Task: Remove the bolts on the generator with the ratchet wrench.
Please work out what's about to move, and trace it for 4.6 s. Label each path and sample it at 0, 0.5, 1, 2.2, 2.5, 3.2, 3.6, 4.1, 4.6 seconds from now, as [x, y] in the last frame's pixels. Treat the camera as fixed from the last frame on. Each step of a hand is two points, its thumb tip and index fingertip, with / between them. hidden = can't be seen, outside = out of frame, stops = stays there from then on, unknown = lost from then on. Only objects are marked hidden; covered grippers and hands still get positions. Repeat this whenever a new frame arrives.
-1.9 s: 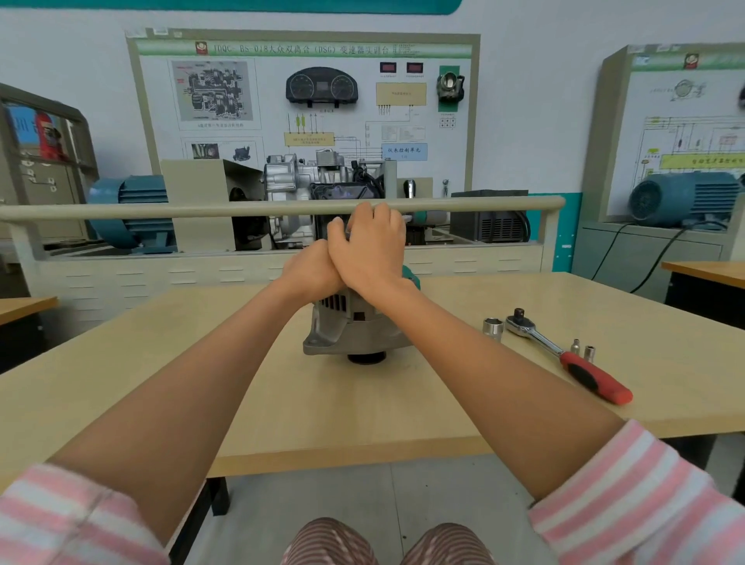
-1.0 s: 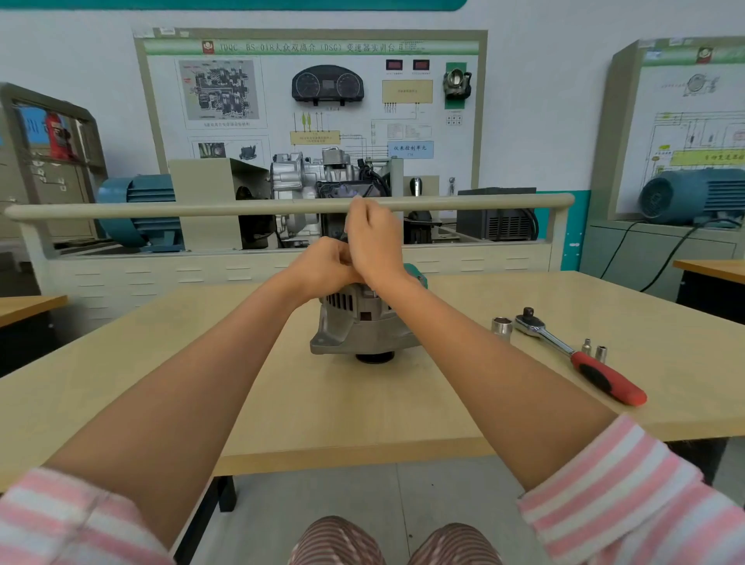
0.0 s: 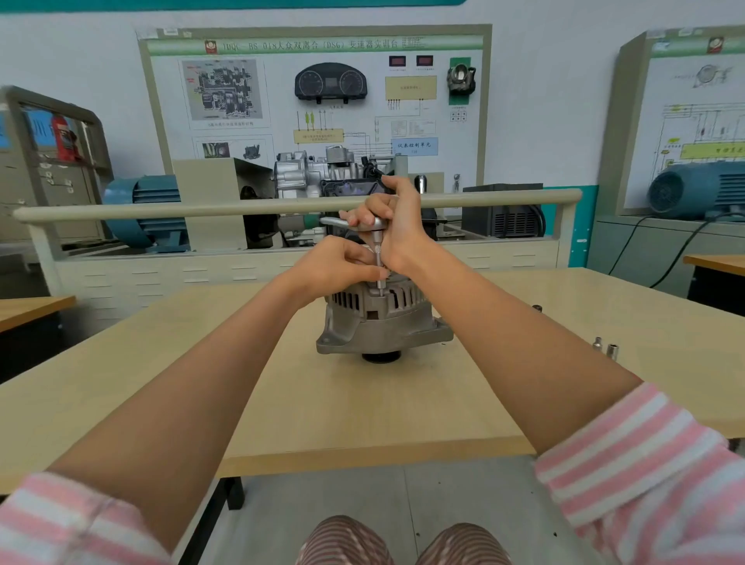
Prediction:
small ratchet wrench with green-grey handle and extension socket: [363, 228] [424, 216] [381, 242] [427, 212] [439, 219] [380, 229] [372, 235] [428, 213] [381, 233]
left hand: [389, 275]/[386, 278] [372, 266]/[371, 249] [378, 276]/[380, 275] [368, 271]/[367, 247] [362, 271]/[364, 258] [386, 273]/[388, 267] [382, 275]/[383, 274] [380, 269]/[381, 265] [378, 273]/[383, 274]
right hand: [377, 180]/[385, 213] [346, 208]/[371, 213] [360, 190]/[357, 226] [350, 210]/[373, 207] [345, 214]/[380, 201] [368, 198]/[368, 224] [368, 204]/[364, 225] [339, 194]/[356, 233] [363, 192]/[357, 232]

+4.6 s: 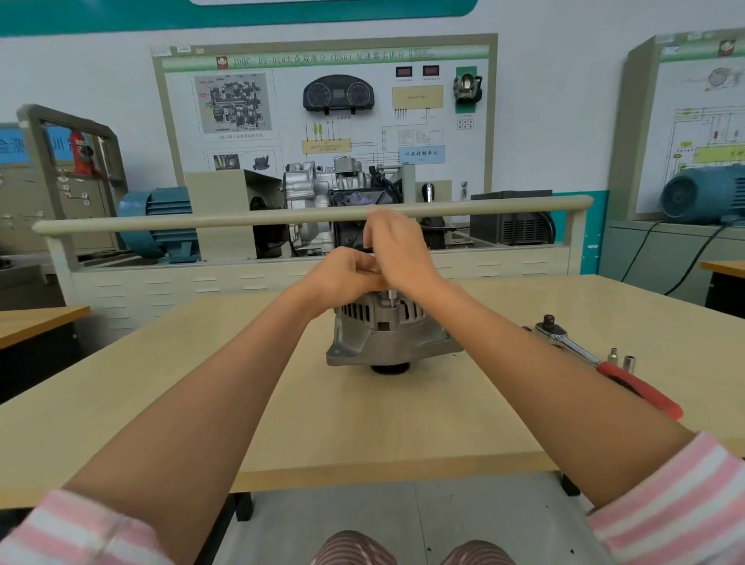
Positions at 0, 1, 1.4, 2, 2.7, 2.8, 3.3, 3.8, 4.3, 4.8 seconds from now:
small ratchet wrench with green-grey handle and extension socket: [390, 245] [433, 219] [410, 216] [398, 211] [388, 237] [378, 235] [431, 224] [369, 237] [441, 220] [385, 237]
left hand: [388, 285]/[393, 286] [378, 275]/[384, 256] [389, 284]/[391, 286] [373, 281]/[377, 274] [398, 281]/[394, 285] [396, 280]/[387, 287] [378, 275]/[380, 258] [388, 284]/[391, 286] [375, 277]/[380, 260] [398, 284]/[399, 285]
right hand: [372, 204]/[366, 244] [350, 221]/[366, 237] [370, 198]/[370, 243] [351, 215]/[349, 244] [382, 194]/[383, 224] [383, 194]/[383, 222] [351, 212]/[361, 237] [372, 198]/[361, 229] [362, 223]/[380, 216] [376, 196]/[378, 231]

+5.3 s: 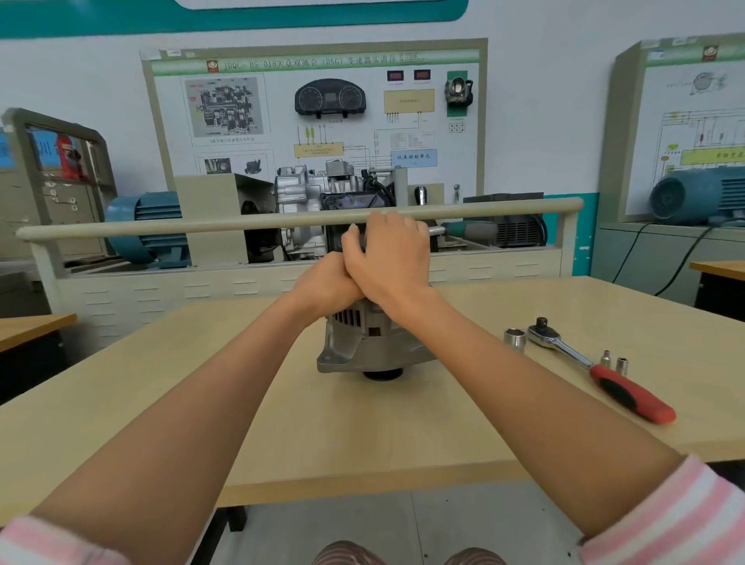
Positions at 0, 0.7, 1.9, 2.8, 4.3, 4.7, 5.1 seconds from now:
small ratchet wrench with green-grey handle and extension socket: [434, 231] [431, 226] [379, 243] [417, 225] [414, 228] [368, 254] [370, 251]
left hand: [371, 283]/[374, 280] [373, 288]/[376, 285] [385, 292]/[386, 293] [382, 291]/[382, 289] [373, 284]/[377, 283] [370, 290]/[378, 290] [382, 289]/[384, 290]
right hand: [352, 220]/[367, 235] [358, 226]/[364, 246] [361, 215]/[368, 242] [357, 220]/[369, 246] [346, 220]/[354, 250] [357, 212]/[350, 247] [365, 208]/[370, 235]

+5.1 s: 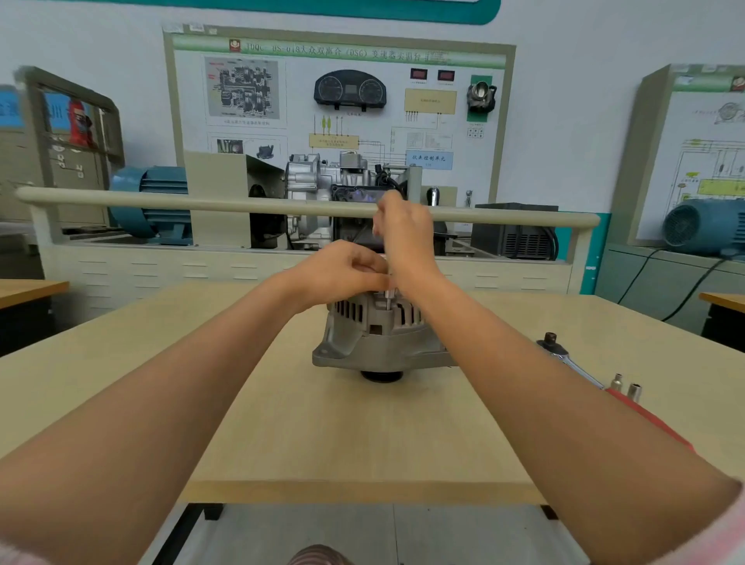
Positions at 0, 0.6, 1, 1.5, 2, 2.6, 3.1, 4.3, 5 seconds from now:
small ratchet wrench with green-grey handle and extension socket: [382, 242] [441, 226] [371, 235] [442, 224] [366, 239] [371, 236] [443, 222] [398, 203] [386, 228]
left hand: [391, 285]/[392, 286] [395, 285]/[383, 278] [387, 285]/[386, 289] [384, 282]/[377, 277] [376, 287]/[382, 289] [385, 284]/[390, 285] [366, 274]/[371, 259] [360, 277]/[365, 258] [399, 280]/[398, 276]
right hand: [381, 196]/[385, 225] [364, 208]/[370, 237] [377, 192]/[372, 217] [366, 210]/[371, 225] [383, 189]/[358, 228] [378, 191]/[368, 225] [360, 216]/[376, 213] [349, 206]/[350, 226] [398, 180]/[383, 218]

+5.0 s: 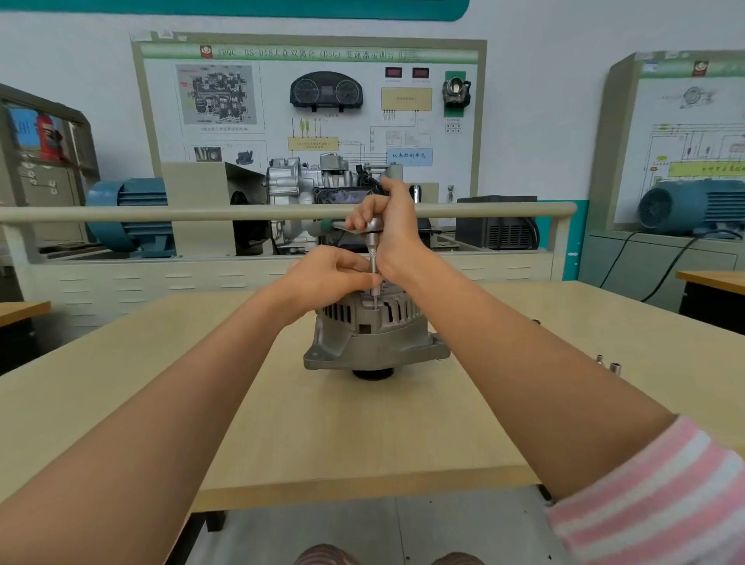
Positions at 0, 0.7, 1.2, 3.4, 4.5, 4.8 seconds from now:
small ratchet wrench with green-grey handle and extension socket: [368, 230] [368, 238] [418, 216] [410, 212] [344, 227] [422, 218]
left hand: [384, 280]/[383, 275] [381, 287]/[383, 280] [350, 278]/[358, 257] [371, 277]/[364, 266] [385, 280]/[383, 274] [346, 280]/[356, 266]
right hand: [377, 181]/[363, 220] [362, 188]/[355, 226] [333, 210]/[353, 215] [338, 199]/[338, 230] [371, 183]/[385, 211] [347, 209]/[348, 227]

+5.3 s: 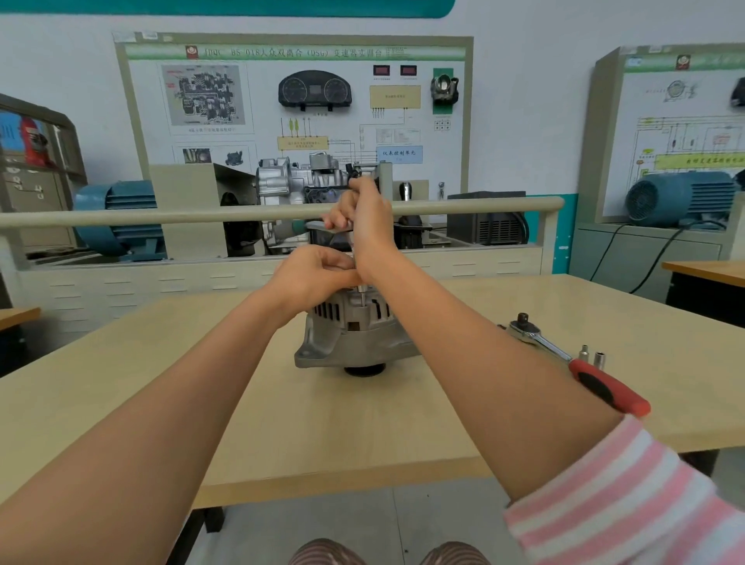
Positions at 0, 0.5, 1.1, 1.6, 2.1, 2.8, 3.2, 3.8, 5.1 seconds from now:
small ratchet wrench with green-grey handle and extension socket: [332, 228] [397, 210] [305, 232] [397, 208] [358, 228] [383, 212] [355, 224] [351, 224] [339, 220]
left hand: [367, 279]/[370, 275] [346, 275]/[342, 260] [357, 282]/[360, 284] [344, 275]/[341, 256] [376, 273]/[366, 277] [361, 279]/[356, 282] [374, 277]/[369, 284] [371, 279]/[372, 277] [372, 266]/[357, 283]
right hand: [351, 186]/[353, 206] [329, 198]/[324, 225] [323, 189]/[331, 210] [320, 197]/[329, 203] [350, 203]/[373, 209] [361, 213]/[358, 211] [351, 215]/[343, 218] [340, 213]/[328, 210] [315, 218]/[293, 231]

